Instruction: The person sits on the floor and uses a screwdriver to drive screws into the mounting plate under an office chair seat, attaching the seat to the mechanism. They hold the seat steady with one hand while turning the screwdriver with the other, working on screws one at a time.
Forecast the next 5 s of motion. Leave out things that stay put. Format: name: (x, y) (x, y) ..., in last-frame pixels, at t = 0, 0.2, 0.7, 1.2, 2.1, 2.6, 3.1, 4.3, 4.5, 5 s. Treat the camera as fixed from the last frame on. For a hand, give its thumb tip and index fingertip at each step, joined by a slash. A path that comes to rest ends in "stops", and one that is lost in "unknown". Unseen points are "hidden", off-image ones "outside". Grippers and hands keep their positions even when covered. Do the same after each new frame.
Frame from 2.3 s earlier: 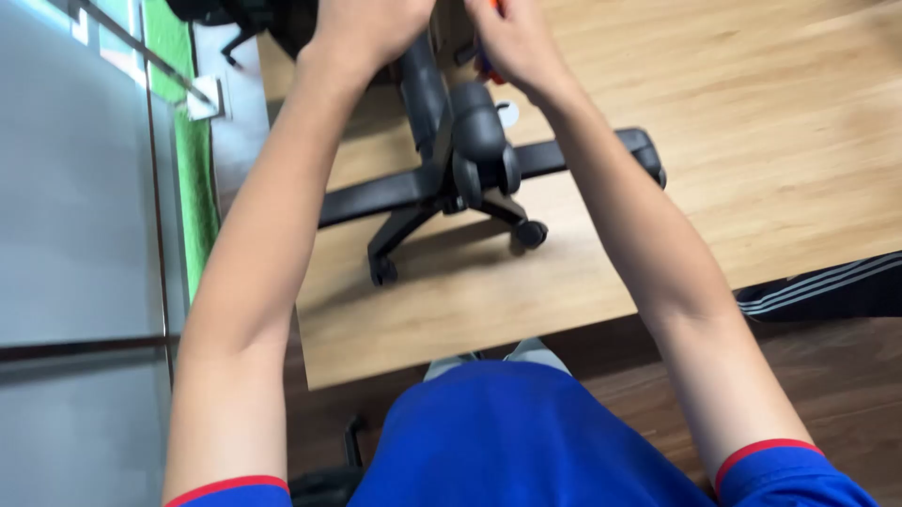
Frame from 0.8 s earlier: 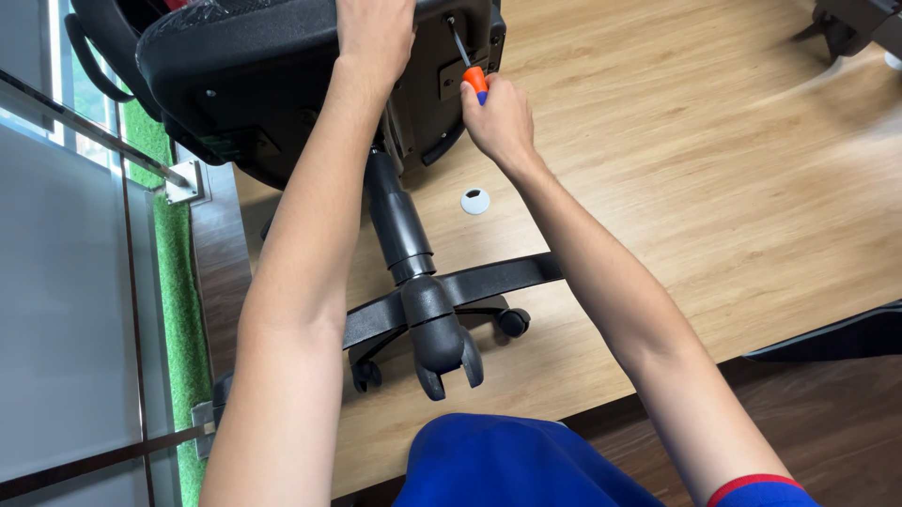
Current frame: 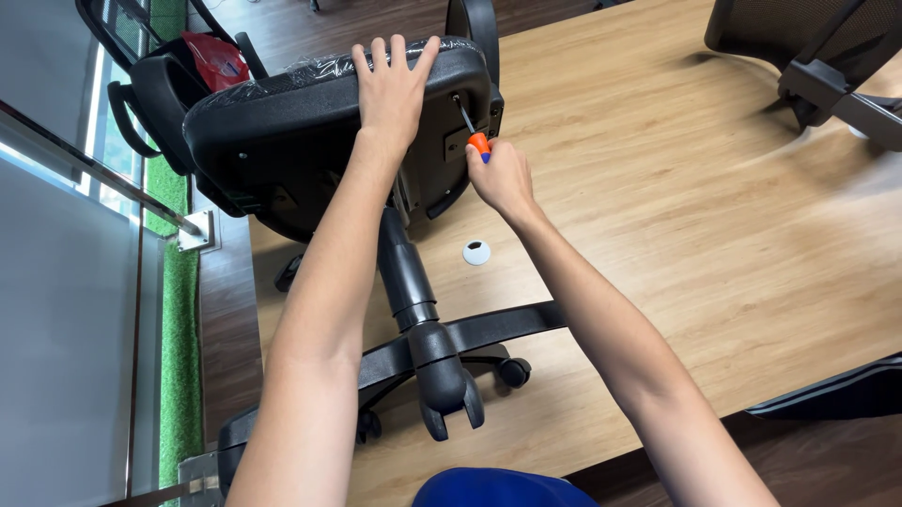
black office chair with plastic-wrapped seat: (393, 218) (391, 222) (394, 215) (391, 219) (396, 219) (399, 219) (403, 236) (407, 233) stops
right hand: (470, 147)/(485, 152) (474, 152)/(492, 144) (475, 143)/(485, 148) (466, 145)/(483, 167) (486, 156)/(493, 147) (495, 157)/(500, 135) (487, 155)/(482, 166) (493, 162)/(482, 169) (492, 164)/(494, 149) (492, 151)/(485, 158)

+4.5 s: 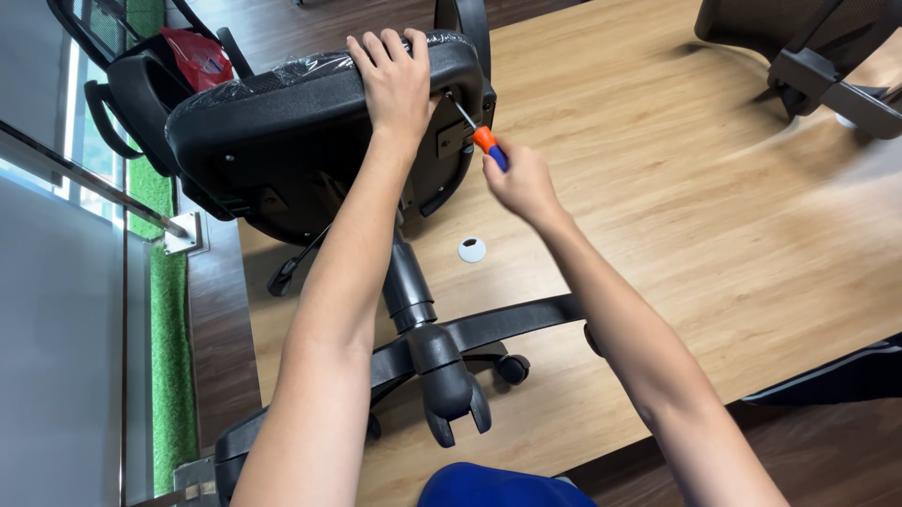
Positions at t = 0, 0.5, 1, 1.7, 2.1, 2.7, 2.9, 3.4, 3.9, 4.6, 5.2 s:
left hand: (427, 95)/(403, 28) (430, 93)/(406, 26) (427, 91)/(405, 26) (421, 89)/(405, 22) (416, 80)/(408, 18) (455, 88)/(450, 81) (456, 86)/(449, 80) (454, 88)/(448, 84) (456, 85)/(450, 80) (452, 112)/(449, 113) (453, 90)/(461, 93)
right hand: (487, 156)/(488, 140) (487, 142)/(479, 150) (480, 147)/(475, 157) (485, 143)/(484, 154) (483, 150)/(493, 131) (485, 147)/(485, 150) (482, 152)/(494, 140) (478, 149)/(490, 144) (483, 149)/(483, 146) (493, 145)/(496, 148) (495, 155)/(503, 133)

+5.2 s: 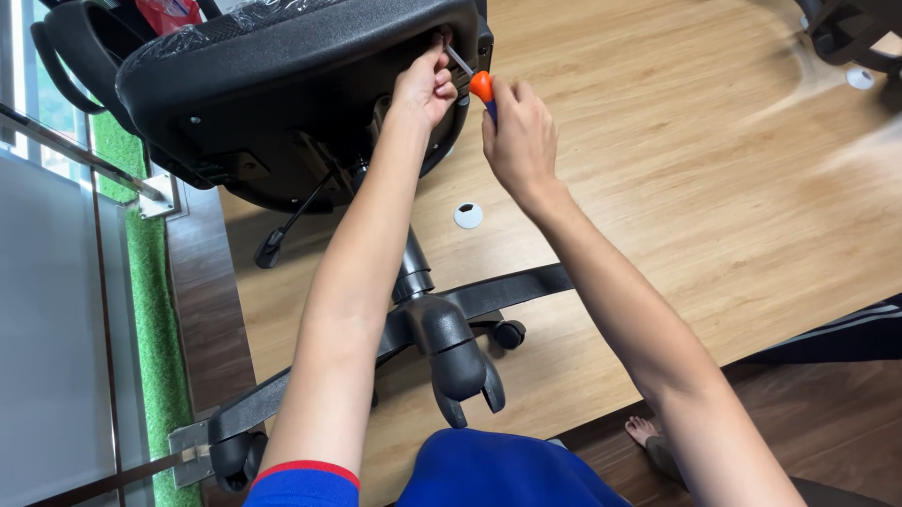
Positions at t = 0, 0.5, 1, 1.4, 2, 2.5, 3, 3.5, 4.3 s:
orange and blue screwdriver: (481, 86) (479, 85) (481, 85) (481, 94) (502, 123) (521, 123) (519, 173) (500, 224) (501, 205)
small metal screw: (443, 41) (438, 43) (437, 45) (439, 46) (449, 96) hidden hidden hidden (529, 250)
left hand: (438, 34)/(447, 38) (436, 37)/(448, 32) (436, 41)/(448, 36) (436, 38)/(448, 37) (444, 67)/(458, 69) (503, 126)/(511, 127) (508, 189)/(516, 190) (498, 255)/(505, 238) (471, 206)/(478, 196)
right hand: (484, 107)/(493, 82) (483, 107)/(491, 80) (492, 106)/(492, 81) (486, 114)/(492, 90) (508, 129)/(518, 123) (510, 139)/(515, 129) (513, 189)/(515, 189) (499, 240)/(508, 235) (498, 218)/(507, 218)

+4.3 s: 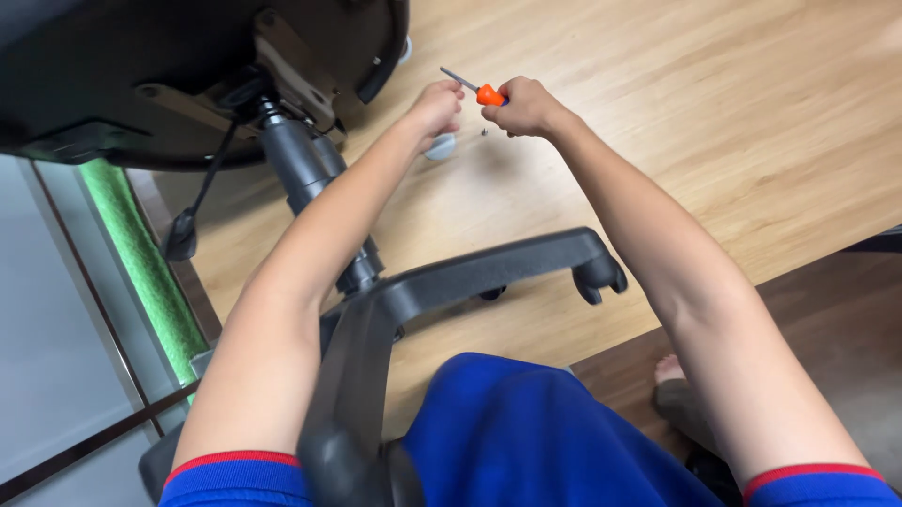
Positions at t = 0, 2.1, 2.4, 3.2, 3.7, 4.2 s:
orange and blue screwdriver: (488, 96) (283, 18) (282, 10) outside outside outside
black office chair with plastic-wrapped seat: (271, 113) (391, 46) (378, 47) (352, 44) (344, 52) (375, 46)
left hand: (456, 100)/(464, 87) outside outside outside outside outside
right hand: (485, 112)/(496, 111) (276, 27)/(300, 37) (273, 16)/(300, 31) outside/(283, 17) outside/(323, 20) (318, 24)/(331, 8)

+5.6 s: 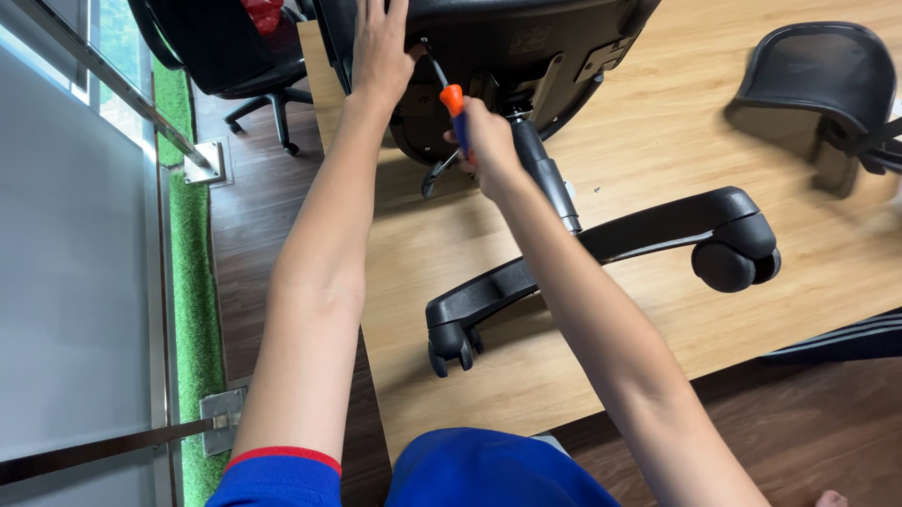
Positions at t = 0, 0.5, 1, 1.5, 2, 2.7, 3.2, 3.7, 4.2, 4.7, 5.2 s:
orange and blue screwdriver: (451, 99) (445, 89) (438, 104) (466, 87) (458, 89) (451, 89) (459, 103) (464, 93) (468, 98) (462, 104) (457, 105)
small metal screw: (424, 41) (424, 39) (427, 39) (427, 42) (429, 45) (431, 51) (434, 52) (432, 48) (439, 54) (432, 49) (431, 51)
left hand: (408, 45)/outside (407, 46)/outside (411, 44)/outside (410, 47)/outside (415, 50)/outside (418, 55)/outside (419, 57)/outside (437, 69)/(437, 66) (433, 51)/(440, 50) (432, 47)/(442, 43) (432, 44)/(445, 44)
right hand: (461, 103)/(458, 114) (443, 101)/(459, 106) (445, 110)/(430, 120) (470, 97)/(481, 85) (467, 111)/(470, 100) (460, 110)/(466, 91) (458, 114)/(462, 128) (465, 109)/(482, 106) (467, 110)/(472, 117) (471, 107)/(468, 104) (461, 118)/(459, 118)

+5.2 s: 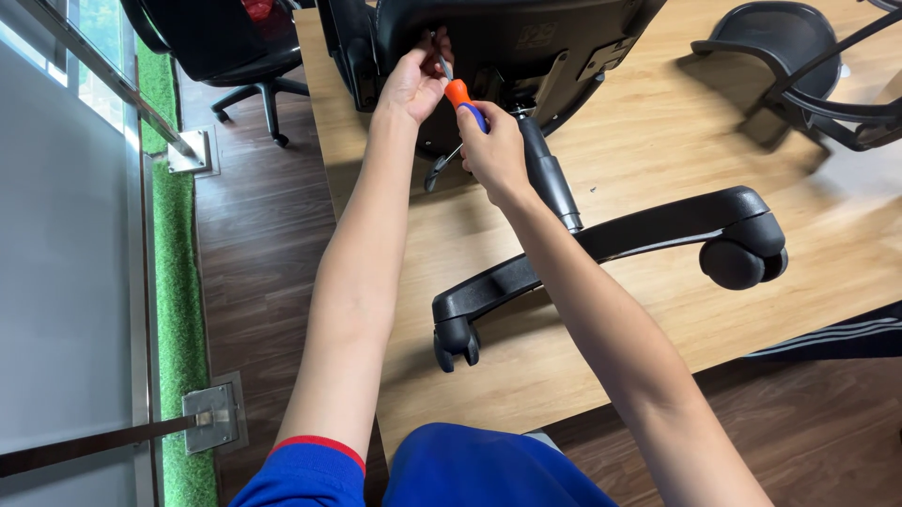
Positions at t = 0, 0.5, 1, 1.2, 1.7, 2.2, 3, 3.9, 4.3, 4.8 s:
right hand: (460, 107)/(458, 107) (465, 107)/(463, 104) (464, 108)/(460, 108) (465, 108)/(460, 108) (466, 112)/(468, 108) (465, 104)/(456, 111) (458, 109)/(475, 76) (459, 102)/(479, 79) (469, 113)/(478, 102) (473, 113)/(482, 92)

